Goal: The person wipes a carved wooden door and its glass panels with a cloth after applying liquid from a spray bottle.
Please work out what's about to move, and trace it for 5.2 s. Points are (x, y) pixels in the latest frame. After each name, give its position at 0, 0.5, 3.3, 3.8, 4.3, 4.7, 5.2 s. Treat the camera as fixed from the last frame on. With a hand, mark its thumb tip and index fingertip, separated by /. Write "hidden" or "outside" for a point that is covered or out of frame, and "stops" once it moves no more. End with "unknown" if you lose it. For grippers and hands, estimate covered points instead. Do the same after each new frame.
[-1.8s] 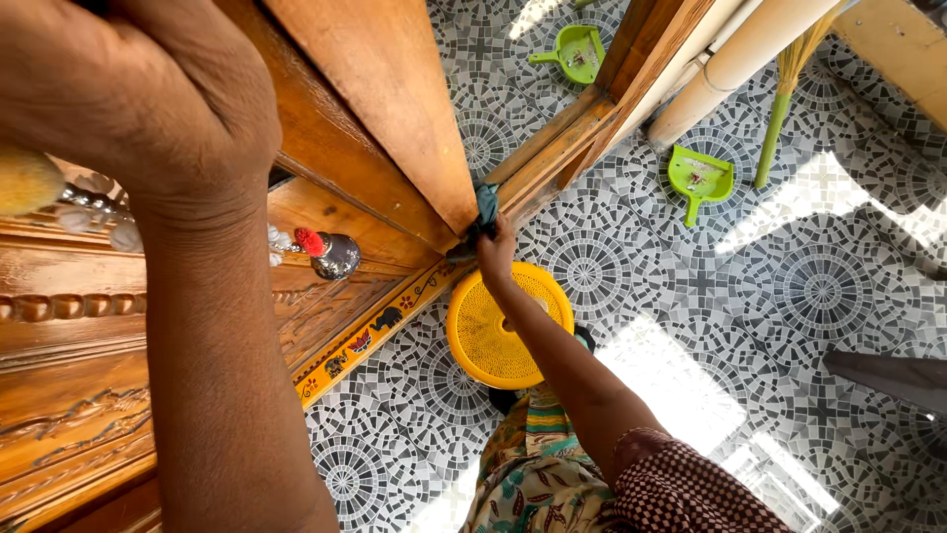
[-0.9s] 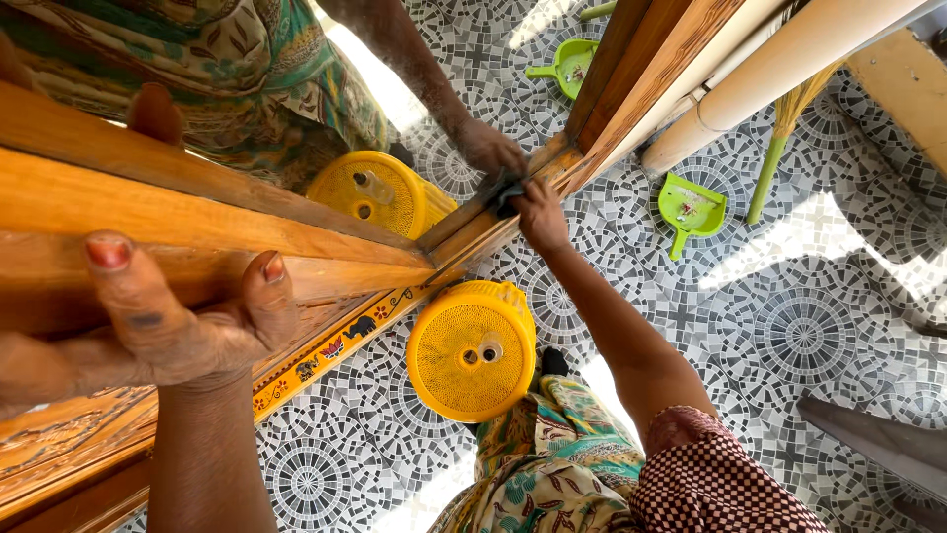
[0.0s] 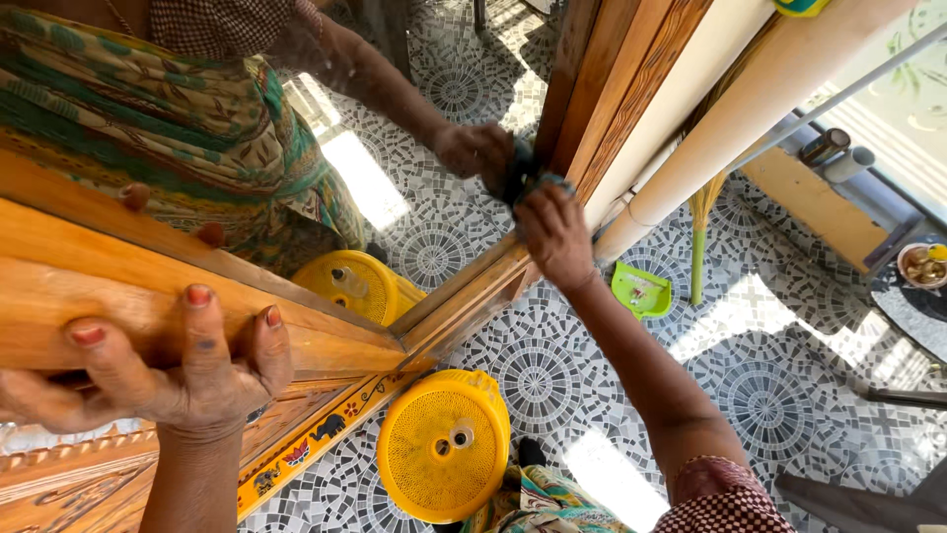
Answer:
dark teal cloth: (545, 190) (552, 210) (540, 256) (498, 283) (479, 269) (441, 324) (417, 327)
right hand: (524, 219)/(518, 205) (537, 238)/(531, 217) (540, 257)/(545, 244) (510, 279)/(511, 273) (476, 298)/(473, 284) (440, 326)/(430, 316) (421, 321)/(405, 296)

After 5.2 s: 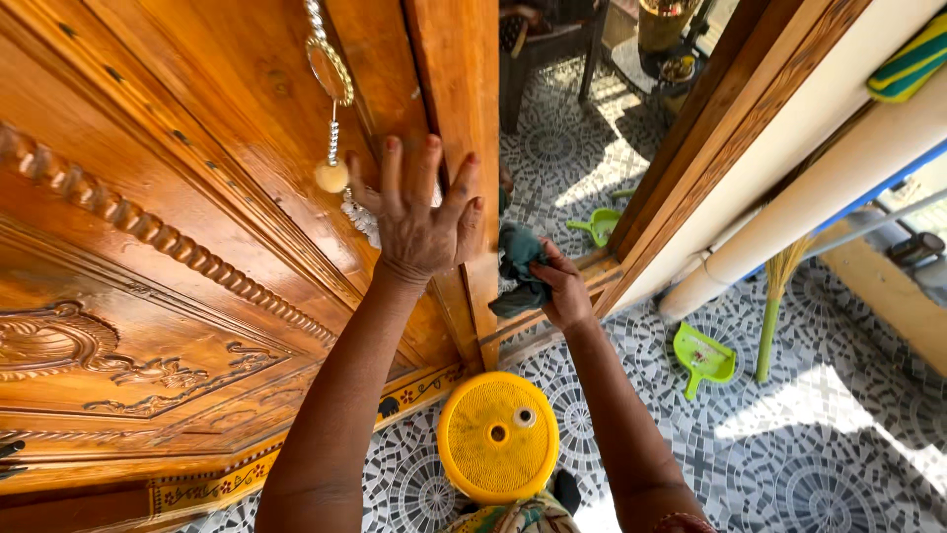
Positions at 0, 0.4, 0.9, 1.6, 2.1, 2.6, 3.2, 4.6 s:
dark teal cloth: (521, 272) (497, 231) (481, 170) (438, 115) (409, 126) (501, 292) (469, 372) (400, 436)
left hand: (474, 193)/(468, 145) (422, 107)/(373, 46) (393, 103)/(345, 53) (378, 111)/(337, 61) (374, 109)/(334, 57) (432, 272)/(406, 226) (438, 364)/(438, 355) (386, 467)/(402, 409)
right hand: (525, 268)/(519, 245) (491, 234)/(494, 211) (477, 180)/(478, 162) (440, 143)/(427, 130) (438, 157)/(411, 124) (507, 259)/(494, 240) (498, 349)/(487, 343) (502, 372)/(496, 361)

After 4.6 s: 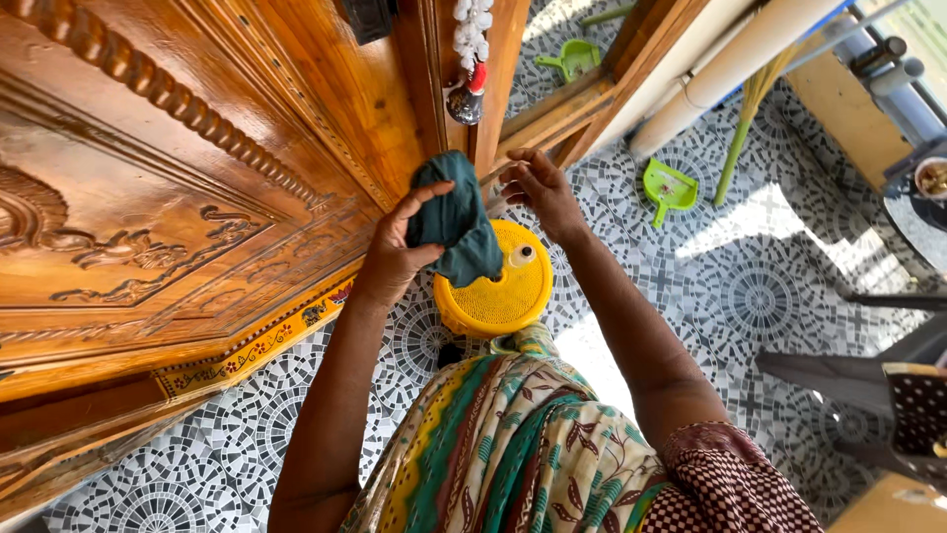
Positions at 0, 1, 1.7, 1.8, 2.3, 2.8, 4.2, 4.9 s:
dark teal cloth: (453, 219) (446, 185) (521, 201) (526, 198) (492, 197) outside outside outside
clear spray bottle: (522, 255) (531, 233) (584, 193) (592, 189) (648, 174) (307, 51) hidden hidden
left hand: (444, 252)/(451, 191) (449, 217)/(422, 160) (566, 256)/(533, 183) (576, 251)/(542, 181) (499, 203)/(443, 120) outside outside outside
right hand: (526, 171)/(516, 162) (519, 240)/(532, 220) (569, 217)/(577, 168) (573, 217)/(581, 153) (587, 163)/outside (316, 50)/outside unknown

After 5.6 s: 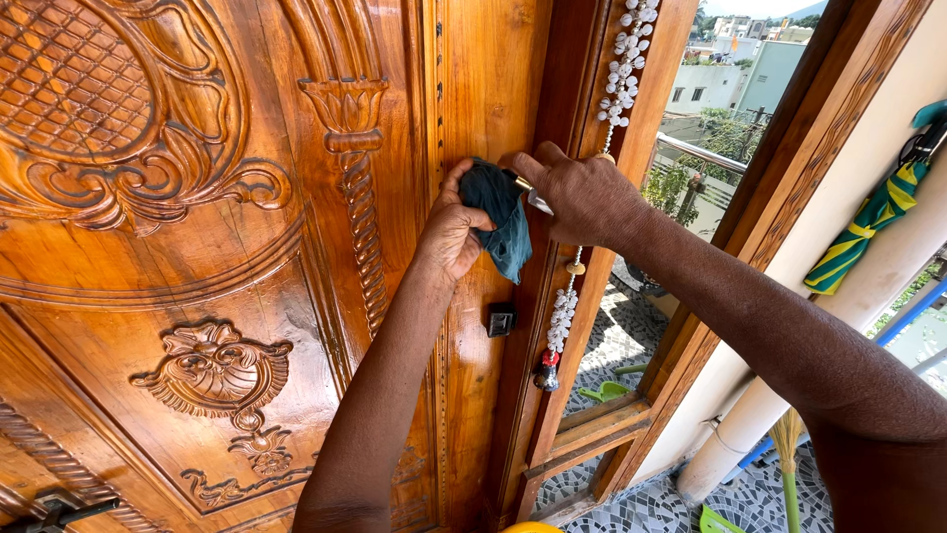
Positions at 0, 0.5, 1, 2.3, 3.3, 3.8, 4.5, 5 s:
dark teal cloth: (497, 215) (495, 218) (493, 219) (493, 222) (527, 360) (561, 451) (569, 457) (573, 438)
clear spray bottle: (545, 203) (545, 209) (547, 202) (541, 202) (607, 456) outside outside hidden
left hand: (491, 221)/(473, 159) (487, 224)/(472, 162) (484, 228)/(471, 167) (484, 232)/(474, 171) (510, 381)/(510, 315) (550, 489)/(545, 423) (558, 490)/(549, 431) (556, 428)/(573, 391)
right hand: (554, 223)/(508, 157) (556, 227)/(510, 163) (559, 223)/(513, 155) (552, 221)/(514, 155) (583, 473)/(602, 431) outside/(613, 520) outside/(613, 527) (603, 429)/(576, 413)

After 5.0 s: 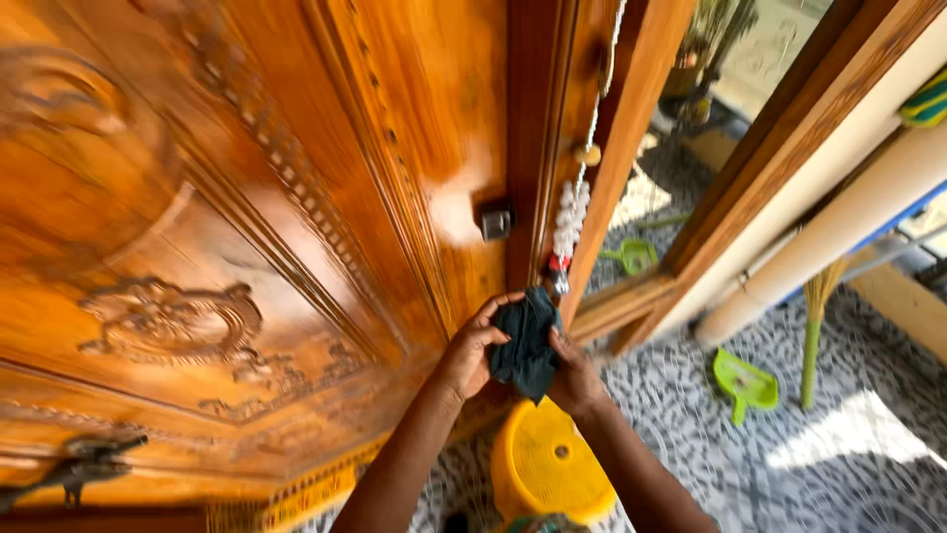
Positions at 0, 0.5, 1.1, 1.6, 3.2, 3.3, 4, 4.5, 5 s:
dark teal cloth: (525, 342) (496, 29) outside hidden hidden hidden outside outside outside
left hand: (504, 338)/(520, 294) (378, 54)/outside outside outside outside outside outside outside outside
right hand: (557, 327)/(529, 311) (530, 20)/outside outside outside unknown

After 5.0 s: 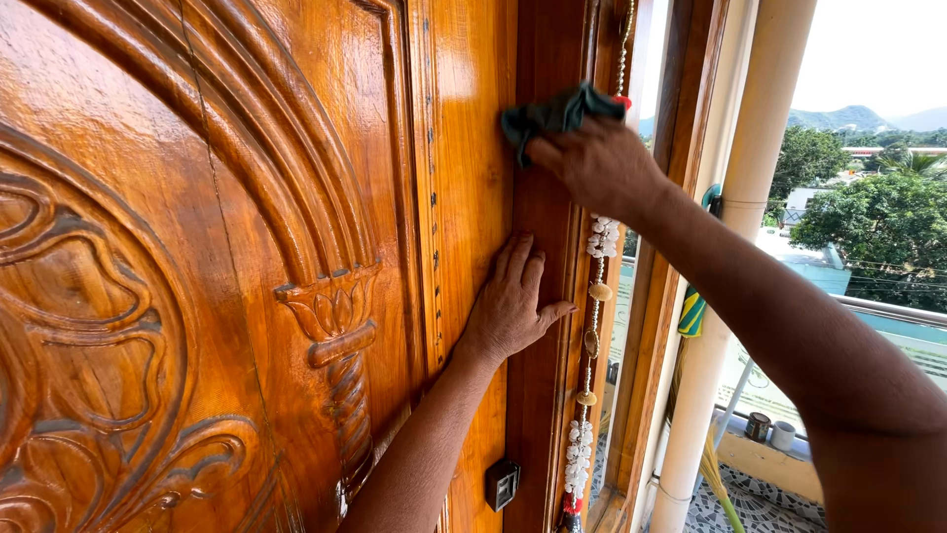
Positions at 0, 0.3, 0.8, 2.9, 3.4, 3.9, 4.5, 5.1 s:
dark teal cloth: (556, 116) (547, 154) (542, 186) outside outside (551, 73) (572, 168) (581, 190)
left hand: (575, 309)/(538, 255) (574, 309)/(540, 264) (572, 308)/(542, 275) (567, 295)/(535, 272) (568, 295)/(537, 270) (570, 306)/(541, 275) (582, 312)/(555, 286) (566, 389)/(537, 345)
right hand: (560, 156)/(532, 143) (544, 190)/(523, 182) (556, 206)/(529, 203) outside outside (527, 117)/(509, 76) (579, 206)/(559, 193) (563, 242)/(547, 231)

